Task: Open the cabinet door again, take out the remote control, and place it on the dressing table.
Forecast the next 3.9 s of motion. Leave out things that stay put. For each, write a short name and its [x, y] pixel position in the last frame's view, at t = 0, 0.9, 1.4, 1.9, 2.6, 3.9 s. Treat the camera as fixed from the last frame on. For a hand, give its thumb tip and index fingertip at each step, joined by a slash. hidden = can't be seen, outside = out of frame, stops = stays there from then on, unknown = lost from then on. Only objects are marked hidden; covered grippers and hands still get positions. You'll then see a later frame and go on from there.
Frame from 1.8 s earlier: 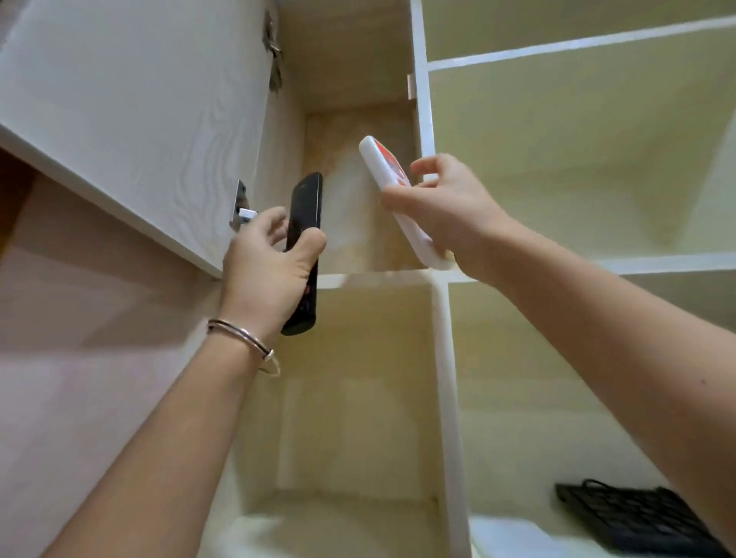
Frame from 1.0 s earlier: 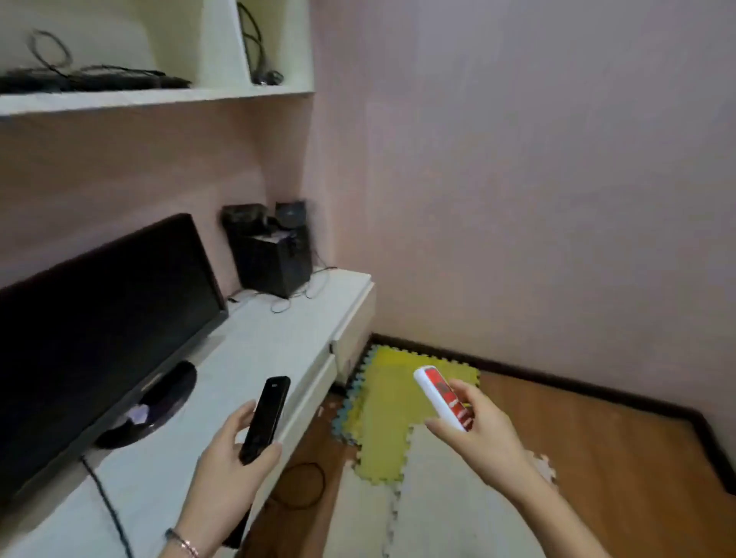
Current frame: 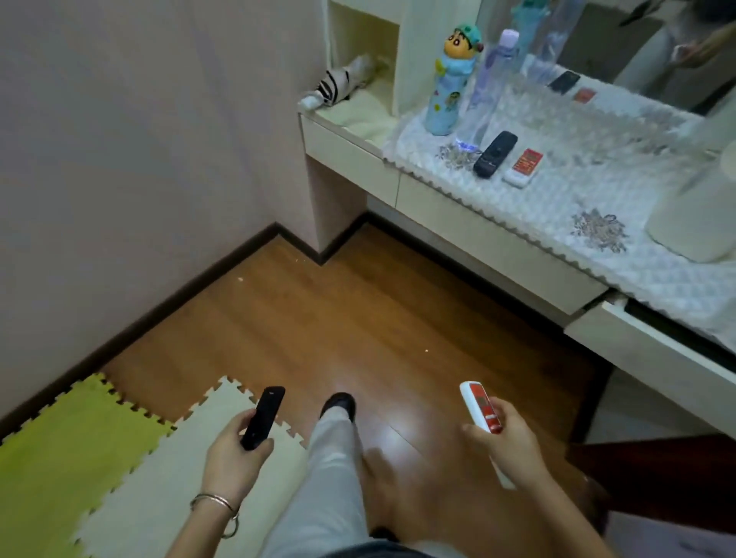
slim black remote control: [258, 429] [368, 214] [498, 154] [548, 175] [548, 179] [549, 170]
white and red remote control: [486, 423] [483, 294] [563, 191] [587, 182] [587, 190] [575, 181]
left hand: [270, 446]/[261, 415] [374, 219]/[378, 206] [508, 162]/[512, 146] [565, 167]/[566, 155] [562, 173]/[550, 164] [548, 167]/[545, 169]
right hand: [465, 428]/[486, 397] [465, 289]/[488, 292] [546, 184]/[568, 187] [571, 170]/[598, 183] [573, 181]/[601, 188] [574, 189]/[586, 192]

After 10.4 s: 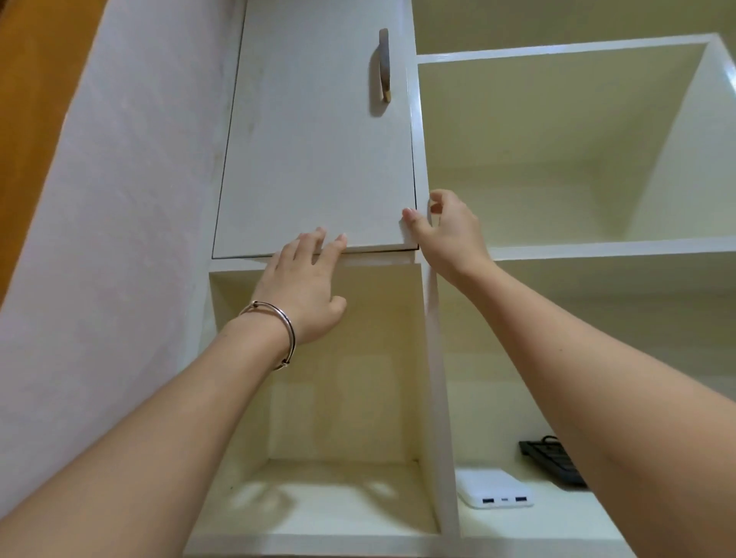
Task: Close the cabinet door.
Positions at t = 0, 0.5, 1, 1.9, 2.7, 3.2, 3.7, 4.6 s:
white cabinet door with metal handle: [320, 121] hidden hidden hidden hidden hidden hidden outside
left hand: [341, 287]/[344, 225] outside unknown
right hand: [407, 206]/[429, 190] outside unknown

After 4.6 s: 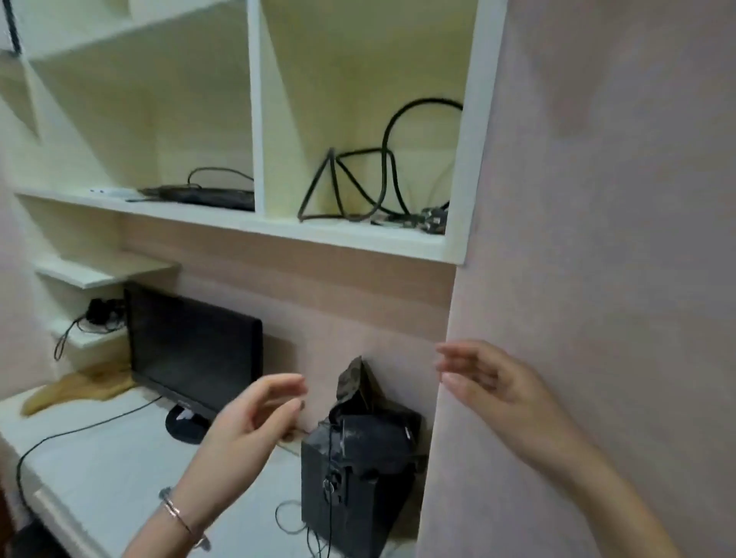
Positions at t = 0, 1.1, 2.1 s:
left hand: [300, 404]/[312, 388] outside outside
right hand: [441, 382]/[433, 360] outside outside

